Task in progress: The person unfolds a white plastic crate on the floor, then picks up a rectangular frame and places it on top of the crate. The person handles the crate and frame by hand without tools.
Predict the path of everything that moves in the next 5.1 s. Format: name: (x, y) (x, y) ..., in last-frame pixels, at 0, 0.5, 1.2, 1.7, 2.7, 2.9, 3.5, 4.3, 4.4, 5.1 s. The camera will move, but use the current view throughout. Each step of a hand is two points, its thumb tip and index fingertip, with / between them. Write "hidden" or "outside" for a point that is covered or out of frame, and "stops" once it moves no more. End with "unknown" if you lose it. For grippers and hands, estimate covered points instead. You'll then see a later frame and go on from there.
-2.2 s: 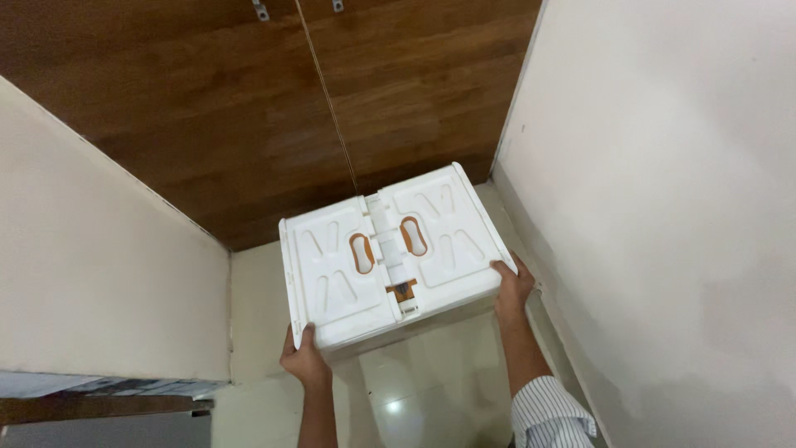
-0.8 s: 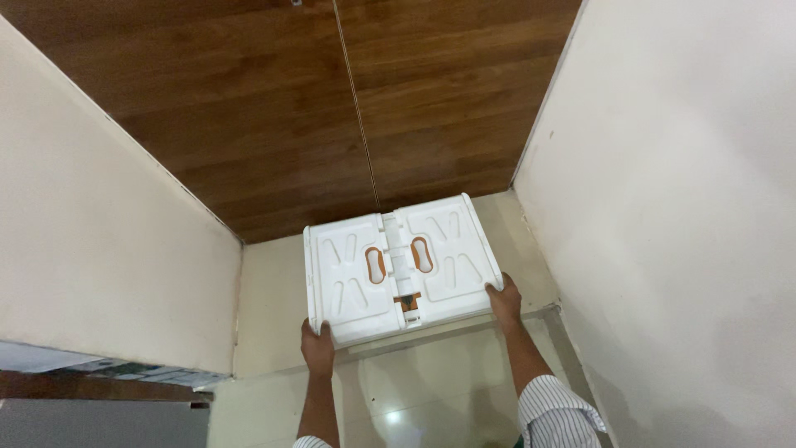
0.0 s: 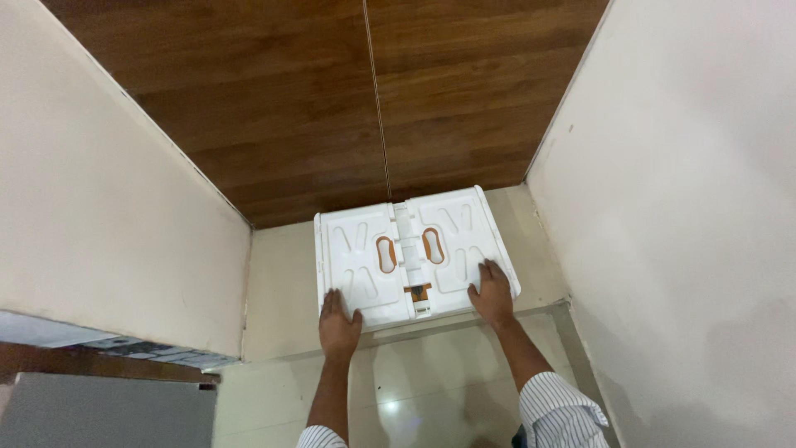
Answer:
left hand: (357, 311)/(335, 289) (385, 328)/(380, 296) (390, 300)/(376, 283) (386, 277)/(391, 262) (439, 266)/(443, 254) (435, 269)/(440, 256) (422, 274)/(424, 260) (347, 296)/(351, 281) (342, 301)/(345, 283) (317, 312)/(322, 296)
right hand: (472, 284)/(483, 263) (438, 316)/(441, 285) (442, 314)/(446, 285) (451, 299)/(471, 271) (527, 276)/(539, 271) (532, 277)/(544, 274) (521, 279)/(512, 277) (450, 288)/(449, 282) (441, 290)/(441, 285) (411, 291)/(406, 291)

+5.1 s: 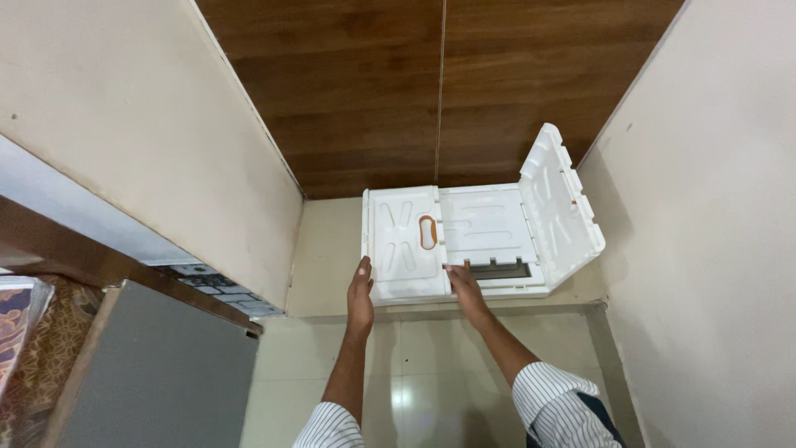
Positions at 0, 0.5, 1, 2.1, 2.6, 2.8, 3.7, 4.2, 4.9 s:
white foldable plastic crate: (460, 239) (462, 240) (454, 247) (444, 246) (456, 240) stops
left hand: (361, 268)/(365, 257) (348, 274)/(352, 261) (314, 281)/(322, 263) (293, 289)/(304, 262) (331, 265)/(343, 234) (370, 258)/(382, 228) (409, 265)/(413, 265) (401, 268)/(410, 264) (400, 265)/(412, 265)
right hand: (448, 266)/(441, 267) (444, 256)/(435, 252) (400, 265)/(395, 246) (378, 257)/(368, 239) (438, 243)/(427, 226) (473, 243)/(463, 229) (496, 257)/(488, 266) (514, 255)/(489, 267) (513, 254)/(489, 265)

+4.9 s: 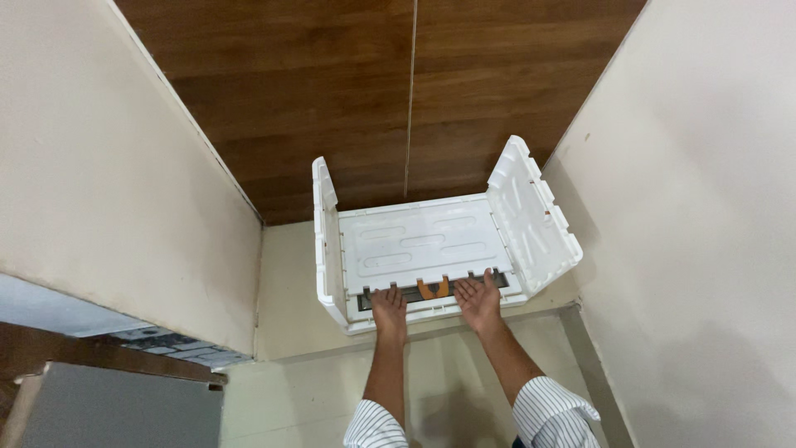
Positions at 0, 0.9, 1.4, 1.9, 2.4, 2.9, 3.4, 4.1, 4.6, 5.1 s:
white foldable plastic crate: (428, 253) (424, 246) (426, 251) (430, 246) (423, 242) (419, 227) stops
left hand: (374, 289)/(386, 286) (367, 286)/(388, 282) (370, 288)/(385, 278) (373, 266)/(385, 252) (358, 243)/(366, 230) (360, 212)/(364, 204) (359, 195)/(359, 186) (360, 190)/(360, 179) (346, 181)/(343, 171) (332, 188)/(330, 180)
right hand: (489, 267)/(464, 279) (473, 267)/(459, 281) (492, 254)/(468, 267) (490, 240)/(481, 237) (477, 217)/(464, 207) (461, 190)/(457, 181) (463, 189)/(457, 176) (445, 167)/(450, 163) (431, 159)/(437, 147) (397, 164)/(423, 139)

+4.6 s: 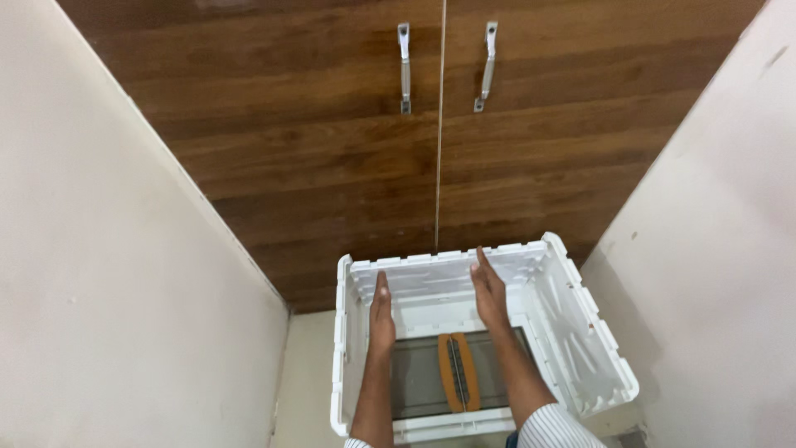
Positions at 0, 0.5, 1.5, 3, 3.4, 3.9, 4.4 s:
left hand: (383, 286)/(380, 270) (368, 289)/(366, 277) (364, 301)/(327, 289) (424, 301)/(405, 278) (475, 299)/(462, 274) (483, 290)/(469, 258) (486, 291)/(471, 257)
right hand: (475, 264)/(481, 247) (438, 264)/(465, 238) (384, 292)/(388, 254) (468, 278)/(484, 249) (530, 281)/(549, 255) (567, 285)/(591, 270) (566, 283)/(581, 272)

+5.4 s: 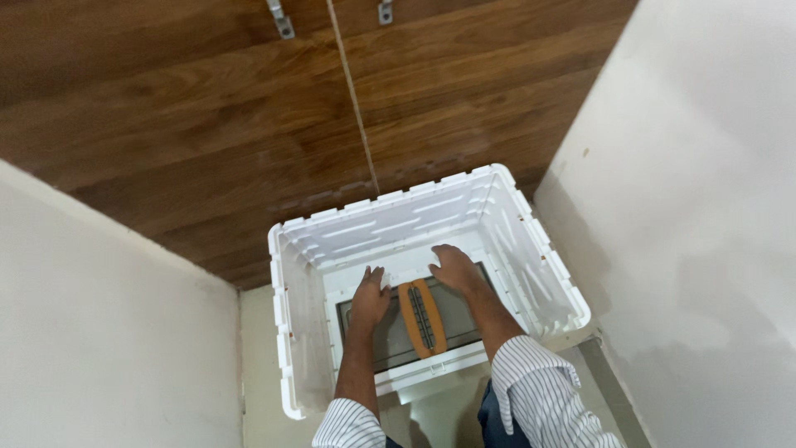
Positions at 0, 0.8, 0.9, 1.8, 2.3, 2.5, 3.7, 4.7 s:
left hand: (387, 287)/(381, 268) (377, 302)/(371, 277) (374, 304)/(371, 277) (372, 296)/(370, 274) (369, 298)/(367, 272) (365, 297)/(367, 271) (380, 308)/(371, 281) (378, 317)/(374, 290)
right hand: (432, 265)/(435, 247) (425, 289)/(426, 262) (426, 289)/(426, 262) (436, 282)/(440, 258) (442, 274)/(442, 252) (444, 271)/(442, 249) (467, 296)/(465, 262) (466, 299)/(470, 264)

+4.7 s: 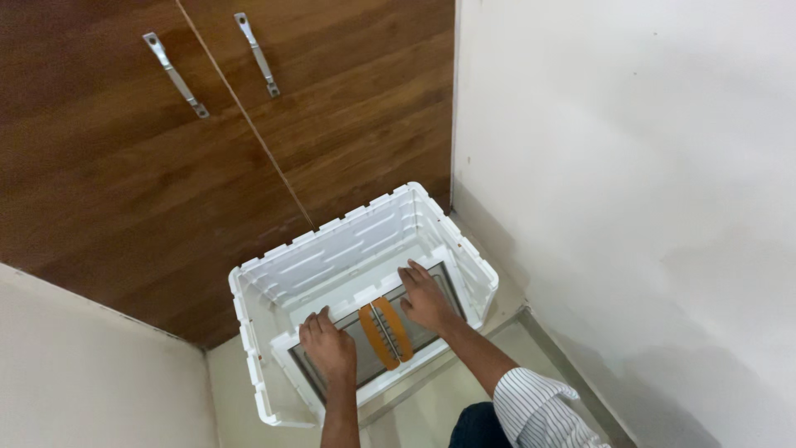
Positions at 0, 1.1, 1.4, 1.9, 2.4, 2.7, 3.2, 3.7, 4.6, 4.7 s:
white foldable plastic crate: (361, 305) (368, 304) (370, 299) (372, 297) (373, 295) (372, 295) (376, 291) stops
left hand: (332, 332)/(323, 309) (335, 347)/(319, 318) (334, 347)/(327, 321) (348, 346)/(330, 323) (358, 355)/(333, 328) (365, 358)/(343, 342) (358, 351)/(350, 343) (362, 337)/(352, 337) (443, 298)/(438, 296) (446, 297)/(441, 293)
right hand: (405, 299)/(402, 269) (411, 307)/(406, 276) (416, 311)/(409, 279) (418, 313)/(413, 283) (418, 318)/(415, 286) (418, 320)/(418, 287) (430, 324)/(426, 289) (444, 323)/(436, 297) (502, 282)/(506, 258) (501, 283)/(504, 258)

